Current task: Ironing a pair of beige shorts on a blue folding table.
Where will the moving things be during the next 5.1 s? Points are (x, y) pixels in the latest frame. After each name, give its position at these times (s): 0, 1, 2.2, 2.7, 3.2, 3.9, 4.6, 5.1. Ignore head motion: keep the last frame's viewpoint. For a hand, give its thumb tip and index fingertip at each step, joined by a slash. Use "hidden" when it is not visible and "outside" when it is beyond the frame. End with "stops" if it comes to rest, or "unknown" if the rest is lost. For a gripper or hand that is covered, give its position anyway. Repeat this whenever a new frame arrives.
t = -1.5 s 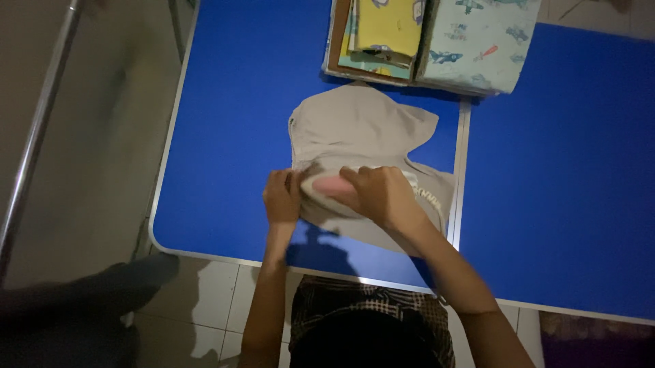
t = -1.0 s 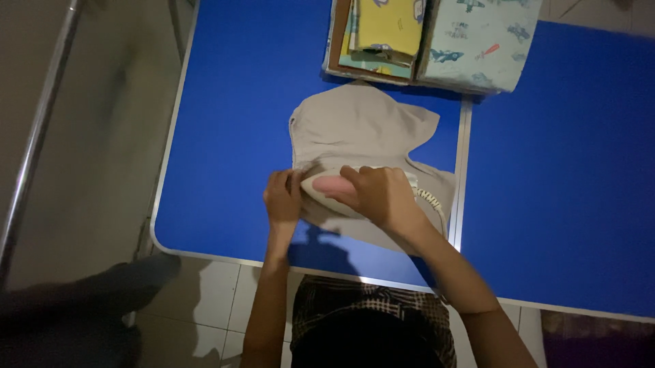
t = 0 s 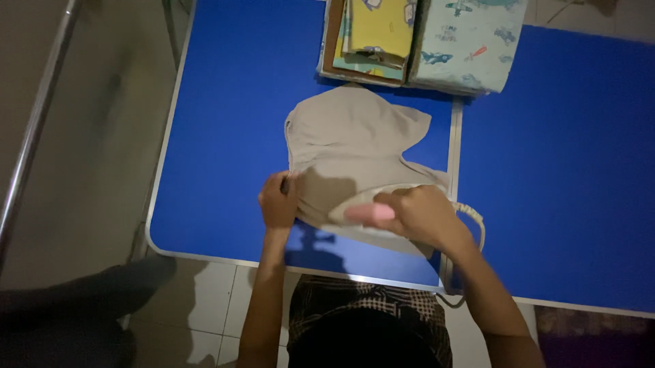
white iron with pink handle: (391, 210) (365, 200) (408, 212) (420, 188) (364, 213) (351, 210) (343, 208) (340, 209)
right hand: (368, 227)/(378, 208) (335, 204)/(357, 191) (390, 228)/(395, 204) (399, 178)/(425, 175) (339, 222)/(354, 203) (325, 216)/(344, 201) (314, 220)/(334, 200) (314, 224)/(328, 202)

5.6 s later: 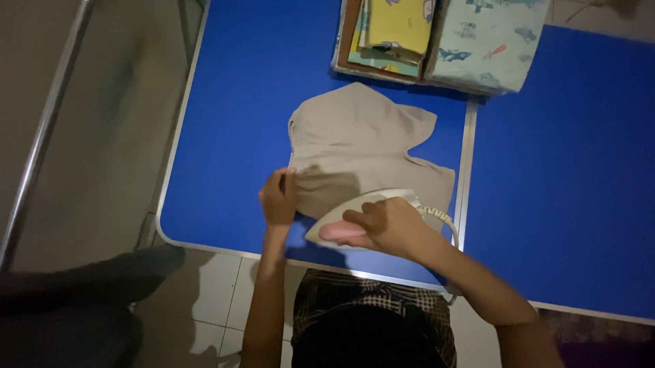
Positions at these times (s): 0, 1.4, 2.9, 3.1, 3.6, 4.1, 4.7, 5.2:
white iron with pink handle: (365, 222) (400, 203) (355, 183) (366, 180) (429, 192) (418, 213) (401, 210) (386, 187)
left hand: (291, 170)/(289, 171) (309, 168)/(293, 166) (297, 160)/(292, 161) (293, 160)/(288, 163) (292, 157)/(286, 159) (298, 158)/(290, 157) (299, 155)/(299, 147) (300, 149)/(295, 152)
right hand: (343, 246)/(351, 221) (380, 211)/(392, 197) (329, 179)/(348, 169) (341, 175)/(361, 166) (408, 188)/(427, 174) (398, 222)/(411, 200) (382, 224)/(393, 208) (364, 179)/(384, 170)

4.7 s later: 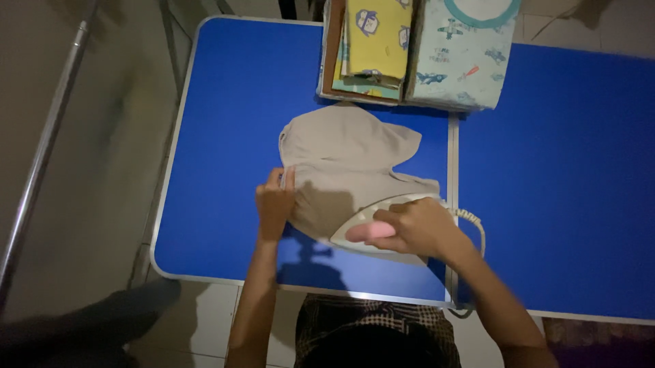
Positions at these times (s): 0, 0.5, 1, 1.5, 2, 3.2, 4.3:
white iron with pink handle: (390, 226) (374, 204) (358, 206) (345, 213) (344, 198) (414, 206) (400, 225)
right hand: (372, 241)/(382, 225) (352, 198)/(371, 189) (332, 210)/(350, 194) (321, 226)/(334, 207) (316, 192)/(339, 188) (392, 197)/(416, 193) (377, 238)/(391, 220)

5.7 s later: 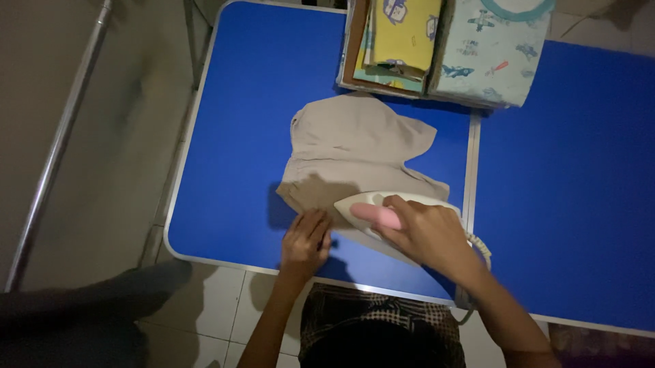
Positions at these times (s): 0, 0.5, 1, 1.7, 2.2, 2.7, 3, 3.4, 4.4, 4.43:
white iron with pink handle: (397, 220) (395, 188) (376, 209) (370, 208) (364, 182) (356, 208) (342, 201) (378, 194) (411, 193) (414, 194)
left hand: (328, 231)/(329, 218) (327, 235)/(327, 221) (328, 237)/(325, 227) (326, 237)/(322, 229) (327, 235)/(319, 232) (328, 236)/(318, 227) (325, 234)/(316, 229) (323, 232)/(316, 230) (326, 187)/(312, 162) (325, 186)/(312, 161)
right hand: (375, 230)/(387, 206) (375, 179)/(396, 170) (354, 218)/(367, 202) (348, 220)/(361, 200) (342, 174)/(362, 164) (336, 216)/(345, 197) (322, 202)/(333, 189) (362, 188)/(375, 169) (390, 184)/(409, 170) (394, 185)/(413, 171)

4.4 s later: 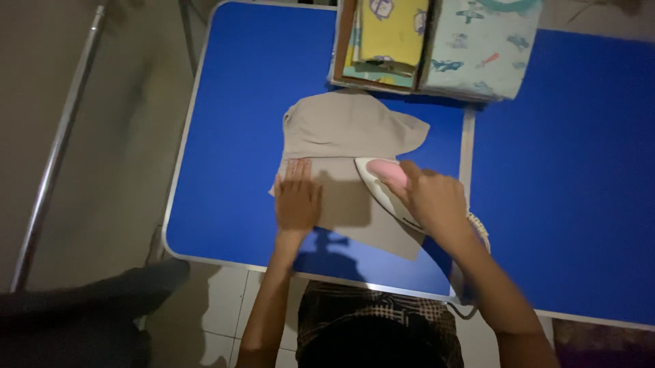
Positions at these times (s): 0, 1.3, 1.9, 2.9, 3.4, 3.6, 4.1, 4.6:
white iron with pink handle: (405, 191) (435, 249) (516, 222) (415, 216) (427, 206) (422, 220) (417, 190) (401, 200)
beige shorts: (353, 162) (357, 157) (364, 162) (387, 165) stops
left hand: (319, 185)/(306, 161) (348, 216)/(347, 191) (405, 230)/(401, 192) (346, 195)/(329, 177) (340, 195)/(323, 177) (336, 190)/(316, 177) (329, 187)/(308, 178) (325, 190)/(312, 188)
right hand: (385, 183)/(404, 168) (421, 273)/(420, 249) (499, 214)/(523, 195) (397, 221)/(404, 201) (406, 218)/(420, 195) (401, 242)/(412, 214) (392, 183)/(421, 180) (377, 208)/(399, 188)

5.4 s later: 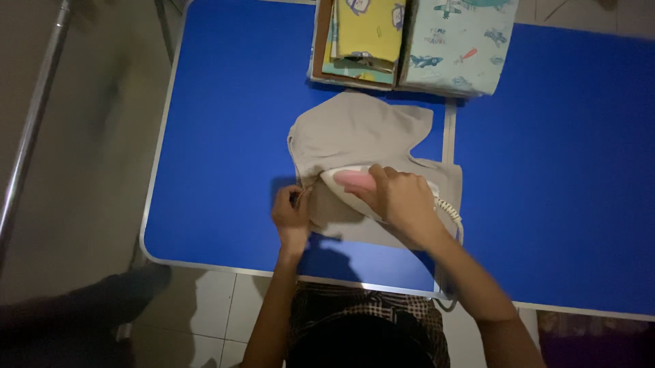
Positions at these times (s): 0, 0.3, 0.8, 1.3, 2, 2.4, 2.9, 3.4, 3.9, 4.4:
white iron with pink handle: (377, 190) (369, 202) (368, 194) (368, 193) (422, 195) (449, 211) (448, 236) (446, 232) (444, 231) (442, 228)
left hand: (308, 190)/(300, 192) (304, 190)/(299, 191) (304, 190)/(299, 191) (302, 190)/(299, 190) (302, 188)/(297, 191) (303, 189)/(297, 191) (310, 194)/(302, 189) (319, 189)/(300, 170) (305, 223)/(312, 170) (299, 216)/(313, 170)
right hand: (351, 192)/(376, 182) (347, 217)/(366, 199) (346, 199)/(365, 187) (341, 196)/(360, 184) (395, 186)/(423, 177) (427, 207)/(448, 194) (428, 256)/(437, 229) (424, 249)/(440, 224) (422, 246)/(436, 220) (421, 240)/(437, 220)

